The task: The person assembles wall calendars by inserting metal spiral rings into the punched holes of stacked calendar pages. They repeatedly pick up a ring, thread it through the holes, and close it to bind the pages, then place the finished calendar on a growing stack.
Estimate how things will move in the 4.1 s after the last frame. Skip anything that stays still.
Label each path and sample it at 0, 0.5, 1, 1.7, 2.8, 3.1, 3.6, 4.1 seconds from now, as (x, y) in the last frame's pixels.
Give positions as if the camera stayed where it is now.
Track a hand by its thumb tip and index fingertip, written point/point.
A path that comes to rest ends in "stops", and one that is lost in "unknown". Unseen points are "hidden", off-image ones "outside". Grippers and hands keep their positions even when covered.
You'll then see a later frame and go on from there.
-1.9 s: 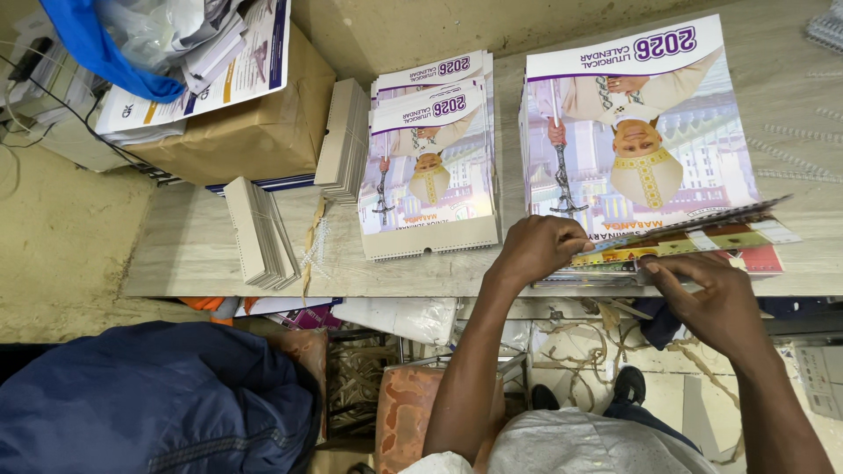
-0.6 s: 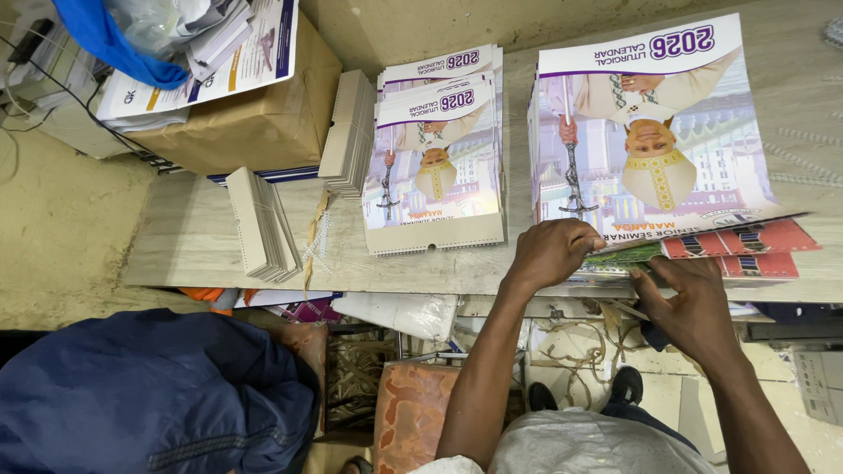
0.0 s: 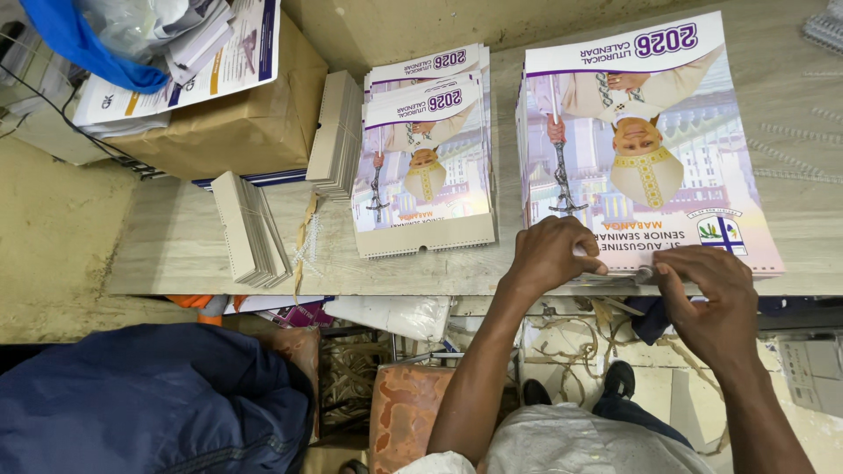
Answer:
left hand: (605, 272)/(591, 258) (592, 233)/(580, 245) (615, 257)/(586, 251) (580, 242)/(577, 241) (702, 184)/(679, 209) (693, 189)/(684, 205) (663, 189)/(661, 190) (681, 190)/(667, 203)
right hand: (661, 267)/(654, 264) (620, 282)/(625, 256) (635, 256)/(635, 247) (728, 230)/(719, 232) (715, 206)/(699, 186) (712, 213)/(709, 173) (740, 218)/(785, 250) (671, 222)/(703, 201)

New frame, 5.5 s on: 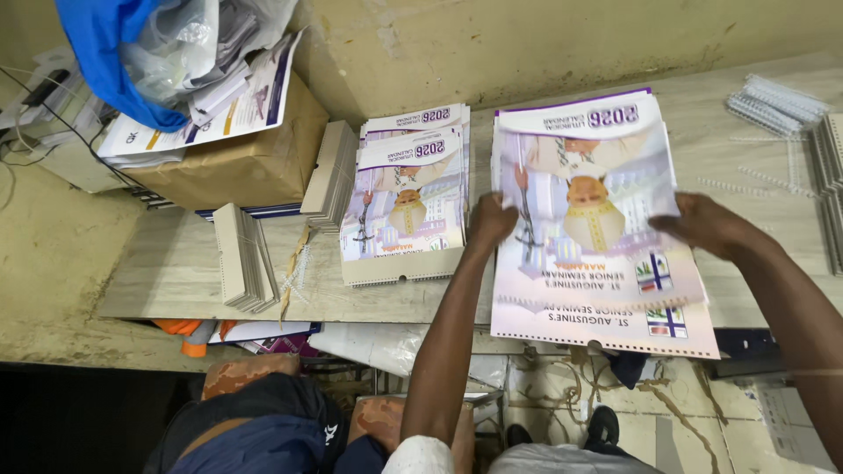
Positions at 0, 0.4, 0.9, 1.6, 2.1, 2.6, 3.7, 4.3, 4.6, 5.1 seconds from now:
2026 liturgical calendar: (590, 208) (639, 134) (646, 170) (654, 213) (591, 251) (600, 235) (605, 228) (591, 235) (598, 226) (593, 232)
punched cardboard strip: hidden hidden hidden outside outside (835, 124) (640, 323) (625, 319) (608, 315) (612, 331)
white spiral binding wire: (723, 204) (723, 204) (723, 204) (723, 204) (723, 204) (723, 204) (723, 204) (704, 182) (659, 236) (557, 357)
left hand: (511, 210)/(500, 193) (527, 209)/(514, 194) (548, 300)/(564, 306) (552, 345)/(557, 357) (522, 346)/(522, 354) (535, 333)/(539, 343) (519, 342)/(527, 352) (509, 346)/(517, 349) (518, 341)/(527, 356) (520, 345)/(527, 358)
right hand: (651, 221)/(644, 213) (710, 203)/(711, 208) unknown

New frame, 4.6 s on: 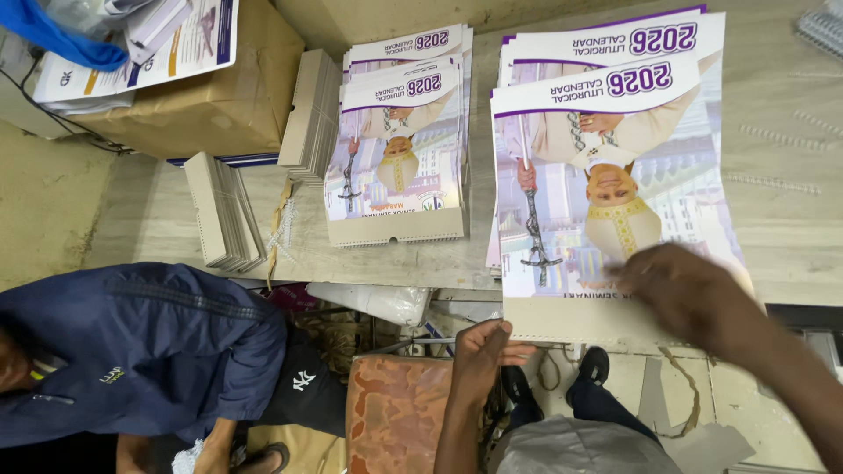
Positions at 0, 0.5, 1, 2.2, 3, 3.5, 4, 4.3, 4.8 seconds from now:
2026 liturgical calendar: (613, 195) (600, 209) (604, 210) (592, 191) (594, 183) (597, 183) (596, 192) stops
punched cardboard strip: (613, 320) (621, 336) (623, 336) (617, 304) (605, 301) stops
white spiral binding wire: (682, 201) (552, 343) (571, 343) (552, 322) (534, 317) stops
white spiral binding wire: (773, 183) (773, 183) (773, 183) (773, 183) (768, 221) (721, 229) (658, 332) (660, 331) (675, 322)
left hand: (509, 323)/(519, 336) (512, 327)/(519, 338) (530, 337)/(532, 330) (535, 318)/(516, 331) (583, 310)/(593, 323) (577, 310)/(585, 321) (598, 311)/(588, 318) (599, 312)/(606, 321) (615, 322)/(614, 331)
right hand: (628, 281)/(624, 289) (565, 353)/(535, 338) (530, 376)/(569, 409) (637, 358)/(593, 391) (771, 213)/(766, 208) (703, 227)/(712, 239) (637, 347)/(623, 334) (638, 338)/(626, 327) (626, 354)/(636, 369)

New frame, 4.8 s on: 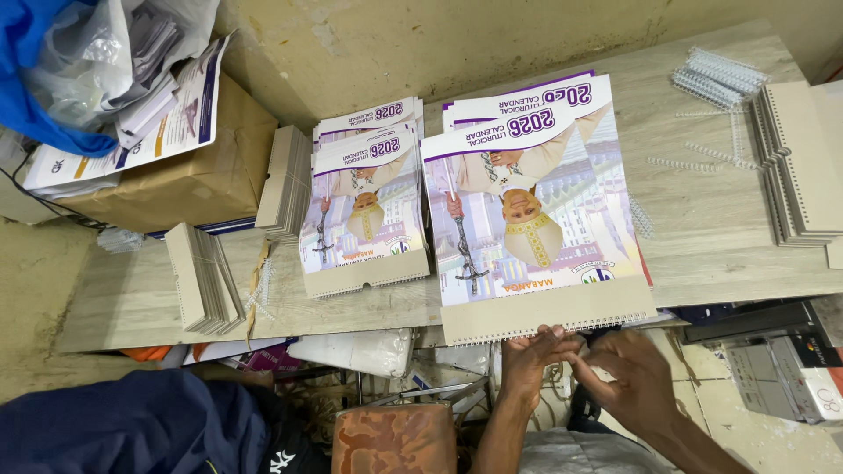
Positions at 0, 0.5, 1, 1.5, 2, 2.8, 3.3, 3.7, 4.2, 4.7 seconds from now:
2026 liturgical calendar: (524, 219) (523, 215) (526, 217) (509, 230) (352, 209) stops
punched cardboard strip: (548, 312) (546, 310) (547, 311) (520, 325) (350, 271) stops
white spiral binding wire: (494, 337) (493, 335) (496, 335) (472, 342) (330, 286) (323, 289) stops
white spiral binding wire: (606, 320) (600, 321) (600, 322) (574, 343) (368, 284) (377, 279) stops
2026 liturgical calendar: (529, 101) (529, 101) (529, 101) (529, 101) (529, 101) (549, 182) (545, 179) stops
left hand: (564, 331)/(566, 341) (562, 326)/(566, 336) (563, 323)/(566, 333) (432, 326)/(430, 310) (305, 277)/(310, 283) (498, 290)/(497, 278) (478, 272)/(484, 268) (508, 290)/(514, 282) (507, 283)/(492, 297) (482, 255)/(484, 260)
right hand: (573, 356)/(584, 368) (606, 318)/(606, 335) (630, 301)/(625, 315) (584, 335)/(568, 362) (386, 271)/(392, 282) (494, 366)/(484, 362) (513, 357)/(502, 352) (557, 322)/(547, 320) (554, 327)/(542, 323) (552, 281)/(546, 260)

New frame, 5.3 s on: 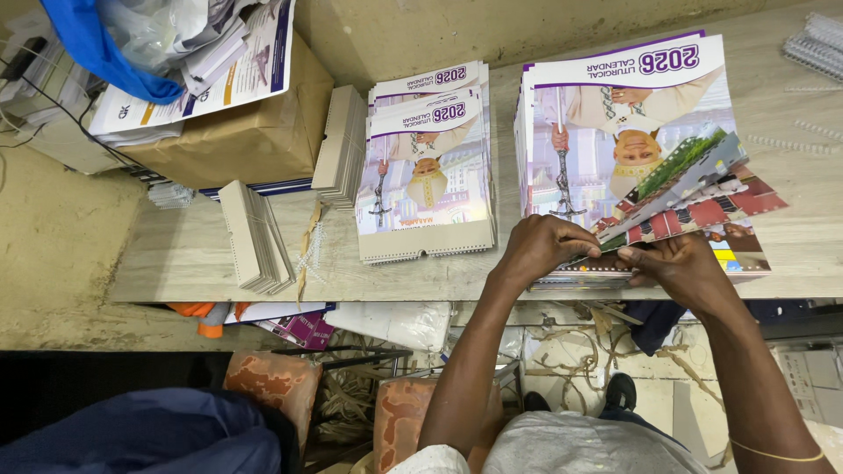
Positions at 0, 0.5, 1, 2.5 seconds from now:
2026 liturgical calendar: (632, 155) (631, 155) (634, 154) (656, 125)
left hand: (598, 246)/(598, 247) (596, 246)/(596, 246) (640, 259)/(619, 245) (540, 158)/(503, 151)
right hand: (622, 254)/(628, 268) (624, 261)/(682, 262) (657, 240)/(688, 174) (752, 136)/(742, 120)

